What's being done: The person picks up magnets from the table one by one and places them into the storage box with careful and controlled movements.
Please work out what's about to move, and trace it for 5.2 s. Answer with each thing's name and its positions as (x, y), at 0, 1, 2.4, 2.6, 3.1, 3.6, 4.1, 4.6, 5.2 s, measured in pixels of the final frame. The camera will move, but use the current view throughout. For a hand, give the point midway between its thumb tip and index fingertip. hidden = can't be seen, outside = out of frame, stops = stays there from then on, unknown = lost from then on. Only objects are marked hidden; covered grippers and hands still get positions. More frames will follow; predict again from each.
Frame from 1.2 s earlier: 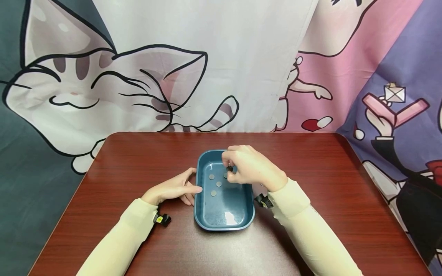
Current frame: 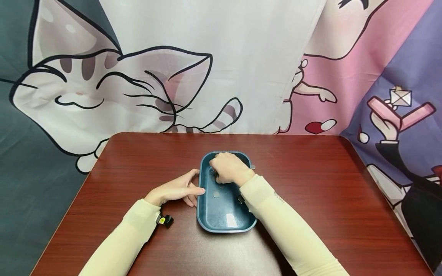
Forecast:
right hand: (217, 175) (217, 176) (236, 165) (247, 166) (261, 175) (265, 186) (266, 187) (266, 188) (267, 180)

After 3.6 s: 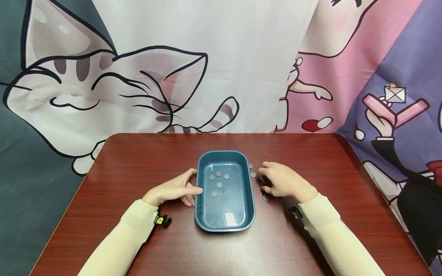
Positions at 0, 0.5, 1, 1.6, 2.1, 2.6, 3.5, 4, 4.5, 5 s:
small round gray magnet: (263, 183) (264, 183) (266, 183) (264, 176) (245, 170) (218, 174) (207, 185) (207, 185) hidden hidden
right hand: (262, 185) (264, 186) (264, 187) (264, 178) (245, 171) (217, 177) (208, 187) (208, 188) (207, 187) (206, 184)

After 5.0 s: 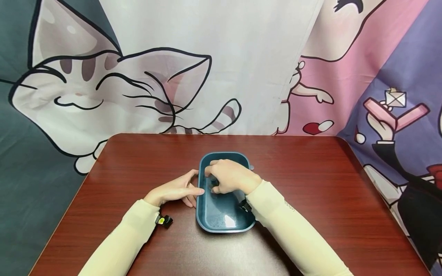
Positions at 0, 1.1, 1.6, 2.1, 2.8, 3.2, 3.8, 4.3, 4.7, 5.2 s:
small round gray magnet: (251, 167) (251, 167) (251, 167) (251, 167) (252, 165) (255, 165) (263, 166) (250, 172) (234, 177) (218, 188)
right hand: (208, 185) (253, 168) (253, 169) (251, 167) (250, 166) (253, 169) (262, 168) (249, 174) (233, 180) (217, 191)

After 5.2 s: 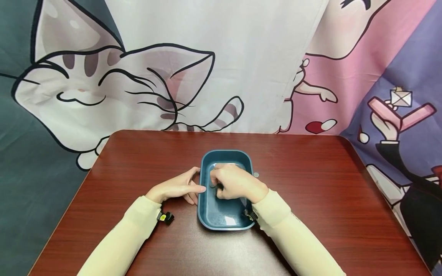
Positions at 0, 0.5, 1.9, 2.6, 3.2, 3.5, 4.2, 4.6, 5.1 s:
small round gray magnet: (220, 186) (215, 199) (218, 202) stops
right hand: (219, 188) (217, 203) (219, 198) (228, 180) (252, 170) (259, 171) (254, 174) (256, 175) (262, 179)

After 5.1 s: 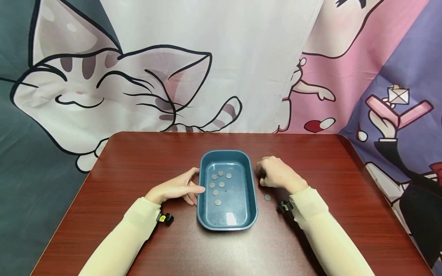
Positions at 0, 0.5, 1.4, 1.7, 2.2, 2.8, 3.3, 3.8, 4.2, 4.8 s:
small round gray magnet: (262, 175) (264, 169) (230, 170) (222, 170) (215, 169) hidden hidden (215, 171) stops
right hand: (261, 178) (262, 171) (227, 173) (221, 172) (215, 171) (210, 171) (214, 174) (219, 172) (228, 172) (257, 179)

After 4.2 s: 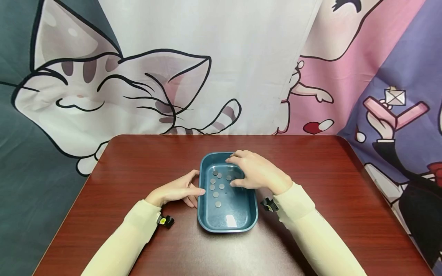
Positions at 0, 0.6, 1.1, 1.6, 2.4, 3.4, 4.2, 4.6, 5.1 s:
small round gray magnet: (268, 199) (268, 199) (268, 199) (266, 196) (270, 195) (232, 166) (220, 172) hidden hidden
right hand: (228, 173) (257, 181) (265, 196) (266, 199) (270, 197) (230, 167) (221, 174) stops

